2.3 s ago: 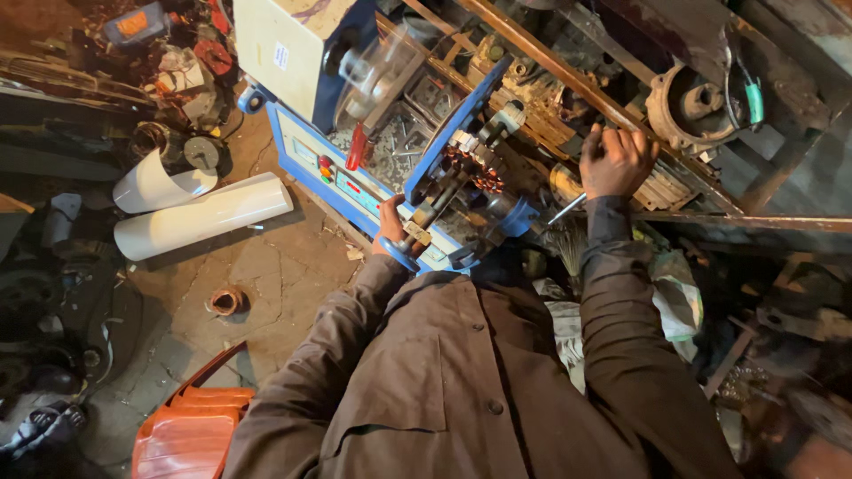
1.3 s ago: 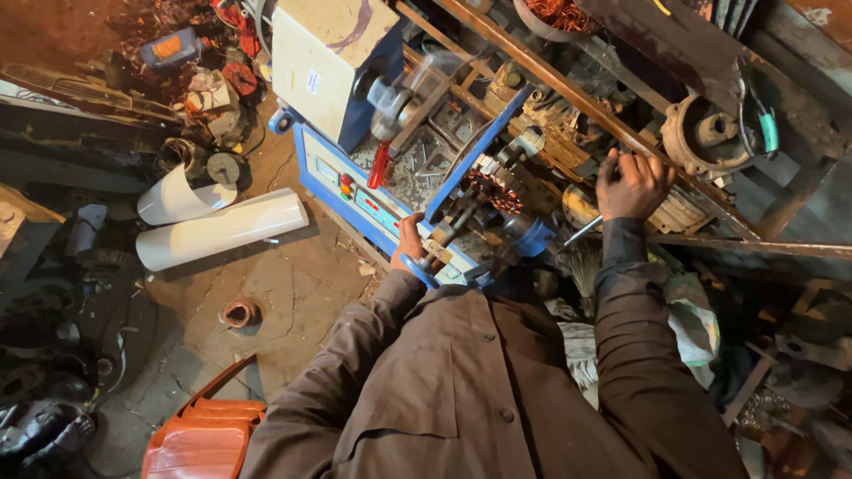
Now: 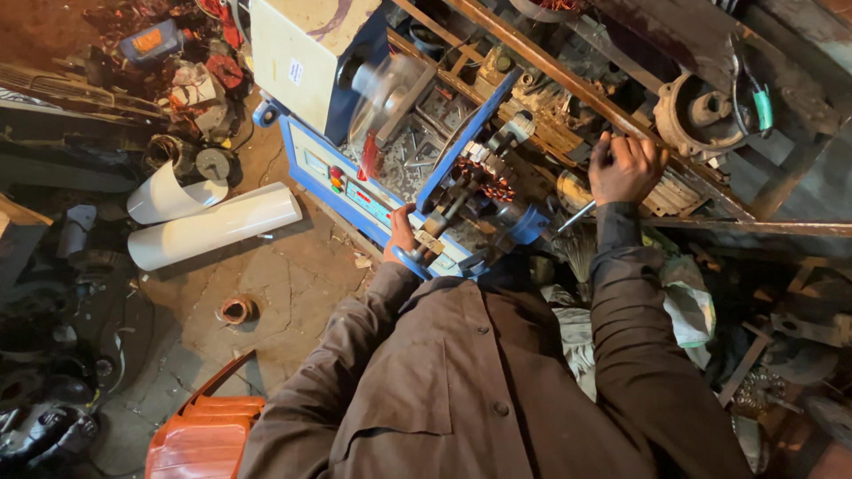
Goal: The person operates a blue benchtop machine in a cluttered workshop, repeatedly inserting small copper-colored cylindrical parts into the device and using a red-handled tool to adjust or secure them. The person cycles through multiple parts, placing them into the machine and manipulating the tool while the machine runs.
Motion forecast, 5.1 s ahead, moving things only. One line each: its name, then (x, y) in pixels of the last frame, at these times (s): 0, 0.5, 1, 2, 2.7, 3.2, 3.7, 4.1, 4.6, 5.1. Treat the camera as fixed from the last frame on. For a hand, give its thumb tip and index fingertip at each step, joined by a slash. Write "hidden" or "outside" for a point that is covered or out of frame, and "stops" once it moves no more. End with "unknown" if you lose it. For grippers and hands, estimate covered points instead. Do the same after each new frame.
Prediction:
left hand: (437, 243)/(411, 205) (436, 244)/(412, 206) (437, 245)/(412, 206) (437, 242)/(410, 206) (440, 251)/(412, 202) (389, 216)/(398, 200) (393, 206)/(397, 192) (386, 164)/(369, 161) (345, 105)/(367, 103) (253, 115)/(268, 100)
right hand: (609, 134)/(611, 156) (609, 135)/(611, 153) (610, 131)/(613, 152) (608, 133)/(612, 153) (611, 133)/(614, 152) (611, 134)/(613, 155) (599, 136)/(602, 145) (494, 135)/(486, 123) (495, 124)/(488, 113) (496, 127)/(490, 117)

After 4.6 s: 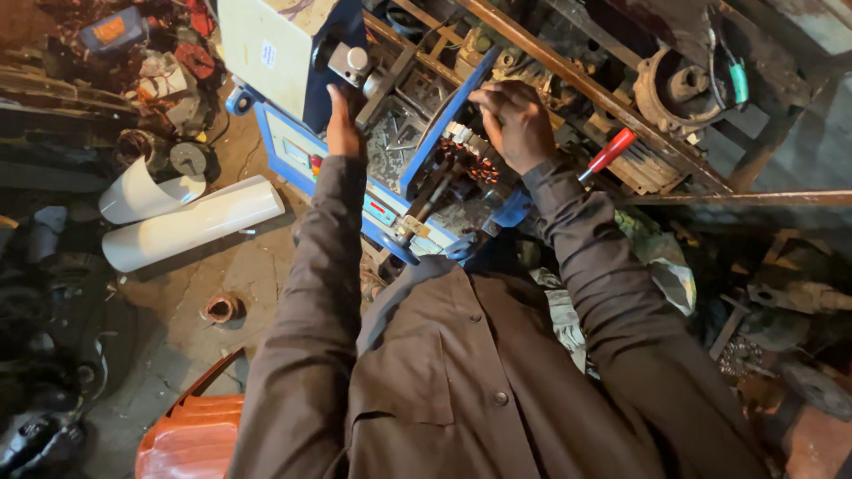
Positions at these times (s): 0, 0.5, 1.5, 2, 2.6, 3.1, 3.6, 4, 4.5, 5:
red-handled metal lever: (610, 152) (610, 152) (610, 152) (610, 152) (618, 158) (603, 216) (604, 235) (604, 235) (604, 235) (613, 207)
rotating metal winding arm: (353, 68) (371, 69) (356, 82) (361, 64) stops
left hand: (328, 92)/(350, 90) (232, 104)/(247, 89) (352, 121)/(340, 101) (465, 133)/(462, 103) (478, 133)/(467, 103) (481, 138)/(469, 101) (482, 99)/(470, 97) stops
right hand: (484, 106)/(475, 95) (484, 109)/(477, 98) (470, 134)/(458, 115) (485, 115)/(476, 102) (603, 123)/(607, 128) (575, 184)/(579, 199) (484, 179)/(496, 142) (480, 160)/(483, 135) (479, 161)/(500, 110) (569, 201)/(564, 188)

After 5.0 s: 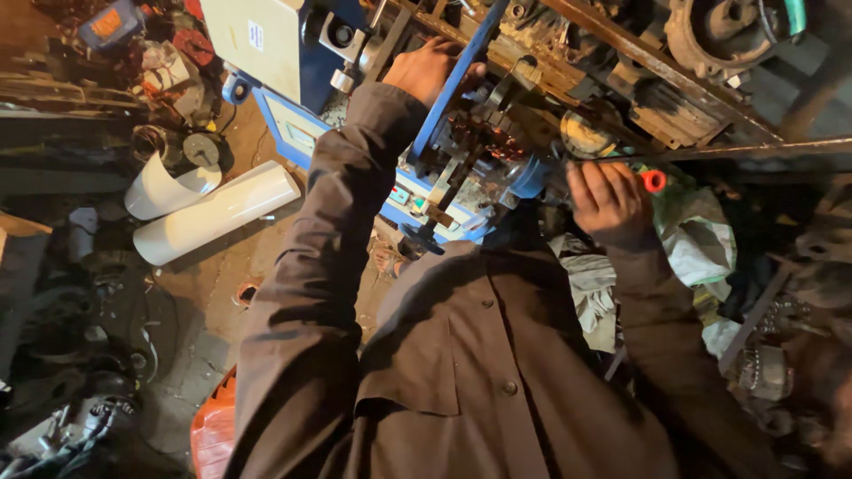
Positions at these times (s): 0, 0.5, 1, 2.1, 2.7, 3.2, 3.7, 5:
red-handled metal lever: (628, 182) (635, 127) (640, 123) (632, 118) (634, 114) (627, 120) stops
left hand: (480, 73)/(464, 66) (478, 75)/(462, 70) (479, 68)/(470, 64) (480, 68)/(469, 61) (457, 71)/(465, 51) outside unknown
right hand: (580, 177)/(574, 164) (594, 114)/(592, 95) (506, 111)/(487, 98) (614, 80)/(621, 90) (626, 57)/(626, 77) (614, 65)/(617, 77) (618, 67)/(619, 82) (622, 67)/(619, 78)

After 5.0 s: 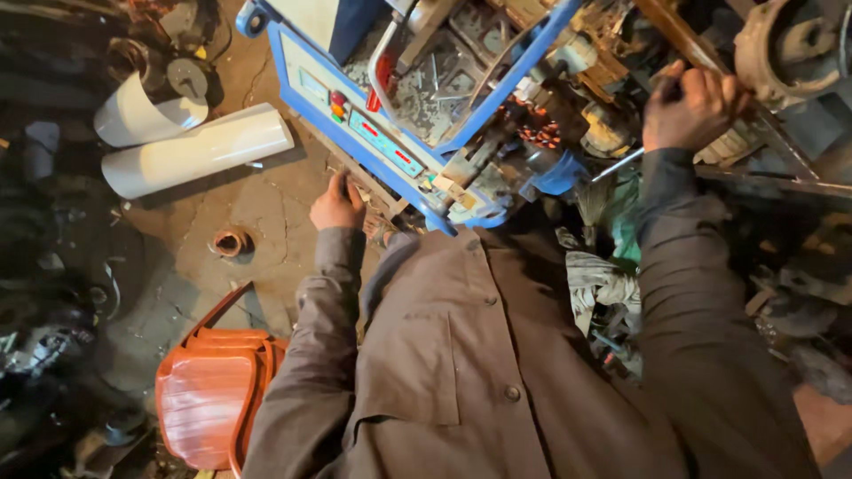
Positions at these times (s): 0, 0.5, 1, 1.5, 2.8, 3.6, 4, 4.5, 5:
red-handled metal lever: (679, 130) (681, 123) (681, 124) (678, 130) (689, 127) (715, 117) stops
left hand: (352, 180)/(349, 169) (401, 162)/(367, 132) (377, 147)/(352, 114) (424, 207)/(400, 177) (464, 184)/(438, 144) (468, 188)/(438, 143) (468, 185)/(440, 143) (459, 183)/(440, 143) (453, 176)/(437, 141)
right hand: (686, 72)/(679, 84) (677, 78)/(676, 93) (679, 75)/(676, 91) (677, 73)/(673, 93) (690, 65)/(686, 88) (577, 111)/(591, 90) (561, 116)/(578, 89) (554, 115)/(575, 92) (664, 97)/(678, 81)

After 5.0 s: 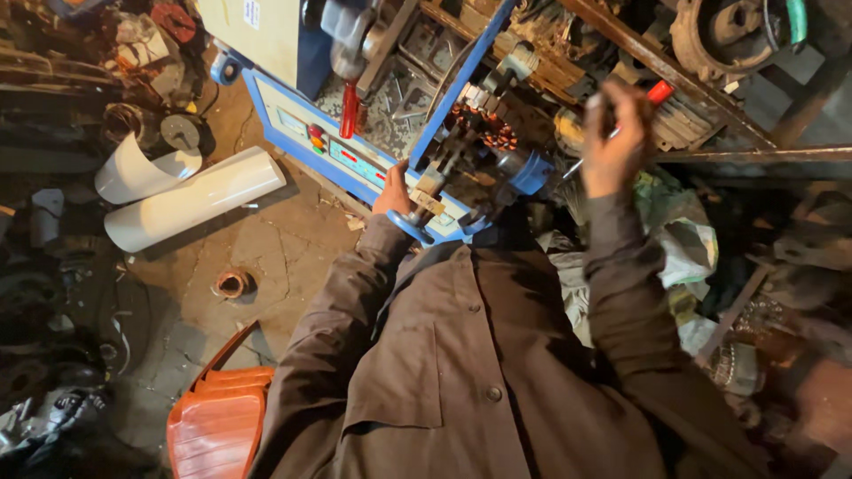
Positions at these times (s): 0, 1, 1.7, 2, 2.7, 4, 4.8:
left hand: (423, 192)/(404, 161) (431, 200)/(403, 162) (433, 196)/(401, 166) (434, 198)/(399, 166) (456, 242)/(475, 200) (461, 209)/(460, 178) (462, 201)/(458, 178)
right hand: (592, 97)/(603, 82) (626, 70)/(635, 69) (632, 66)/(635, 68) (626, 65)/(630, 62) (644, 68)/(650, 64) stops

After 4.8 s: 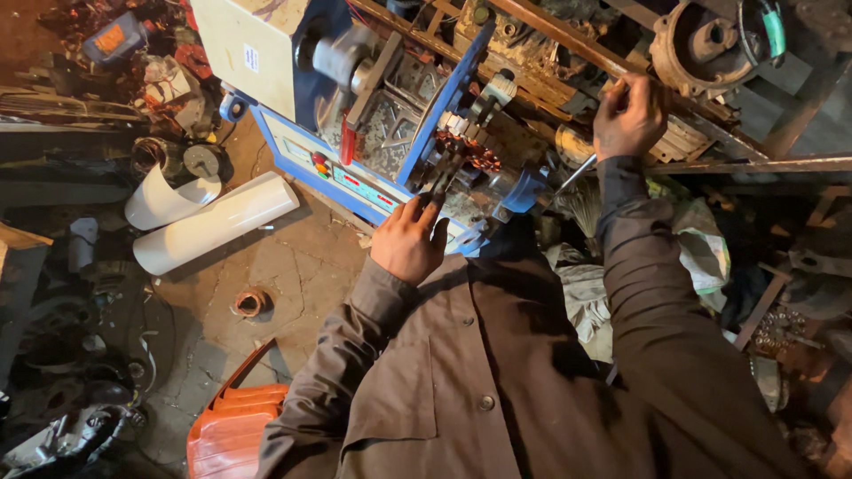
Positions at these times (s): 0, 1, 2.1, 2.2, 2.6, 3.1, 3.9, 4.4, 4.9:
red-handled metal lever: (622, 134) (625, 134) (622, 121) (624, 109) (623, 88) (599, 97) (672, 103) (658, 114) (668, 113)
left hand: (443, 222)/(438, 200) (446, 220)/(439, 201) (446, 221)/(439, 198) (448, 217)/(439, 198) (459, 207)/(452, 187) (471, 177)/(467, 166) (461, 230)/(454, 203) (470, 233)/(463, 202) (475, 221)/(476, 198)
right hand: (620, 85)/(624, 82) (620, 87)/(626, 80) (619, 77)/(621, 76) (615, 76)/(618, 72) (580, 102)/(589, 58) (547, 134)/(581, 73) (642, 116)/(660, 91) (630, 147)/(663, 100) (637, 155)/(673, 107)

